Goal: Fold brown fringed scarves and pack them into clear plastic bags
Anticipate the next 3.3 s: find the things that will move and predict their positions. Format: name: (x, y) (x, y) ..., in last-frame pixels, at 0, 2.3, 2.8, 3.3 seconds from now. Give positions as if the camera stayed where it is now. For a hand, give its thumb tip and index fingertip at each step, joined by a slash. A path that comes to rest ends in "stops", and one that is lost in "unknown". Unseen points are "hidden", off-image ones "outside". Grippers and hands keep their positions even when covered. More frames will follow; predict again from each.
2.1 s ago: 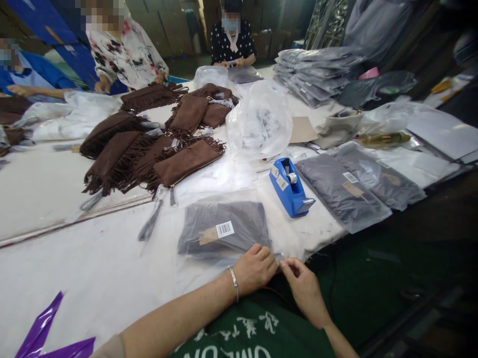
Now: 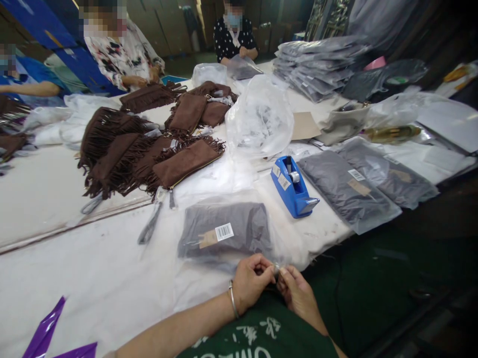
clear plastic bag with folded brown fringed item: (224, 235) (218, 243) (226, 239) (208, 247)
left hand: (276, 269)/(273, 274) (238, 270)/(241, 249) (207, 293)/(215, 273) (144, 319)/(168, 320)

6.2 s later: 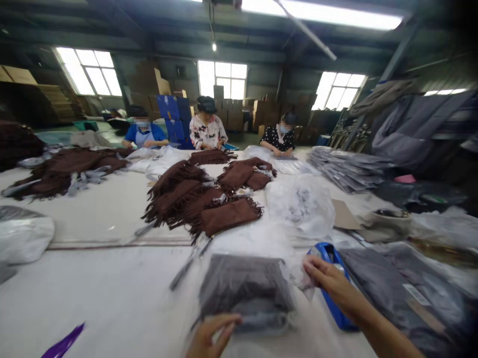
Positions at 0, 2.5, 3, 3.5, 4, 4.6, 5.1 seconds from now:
clear plastic bag with folded brown fringed item: (245, 293) (253, 314) (248, 313) (251, 311) (248, 309) (249, 304) (250, 302)
right hand: (305, 265)/(303, 276) outside (193, 335)/(195, 336) (189, 319)/(191, 298) outside outside/(272, 349) outside/(291, 335)

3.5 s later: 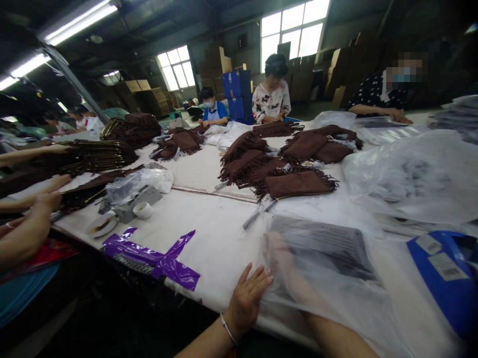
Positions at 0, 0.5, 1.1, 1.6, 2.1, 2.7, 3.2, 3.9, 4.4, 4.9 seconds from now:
clear plastic bag with folded brown fringed item: (320, 259) (314, 259) (315, 255) (318, 253) (319, 255) (316, 282) (317, 279) (318, 275) (319, 274) (318, 279)
strip of clear tape: hidden hidden hidden hidden hidden hidden hidden outside outside (423, 289)
left hand: (254, 292)/(270, 280) (255, 306)/(283, 294) (254, 297)/(287, 293) (256, 304)/(277, 276) (265, 281)/(271, 266) (257, 257)/(254, 262) (330, 301)/(342, 294) (318, 278)/(328, 264) stops
right hand: (259, 247)/(259, 235) outside (386, 333)/(340, 298) (416, 349)/(367, 298) (394, 317)/(380, 301) (386, 329)/(374, 315) (382, 316)/(374, 314) outside outside unknown

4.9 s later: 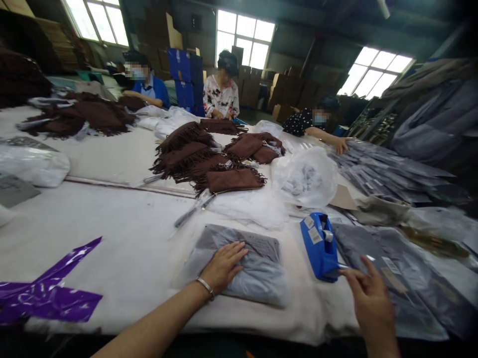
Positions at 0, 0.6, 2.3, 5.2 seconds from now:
clear plastic bag with folded brown fringed item: (240, 264) (236, 260) (396, 274) hidden
strip of clear tape: (302, 253) (260, 245) hidden hidden
left hand: (239, 266)/(248, 250) (238, 263)/(248, 249) (326, 214)/(318, 202) unknown

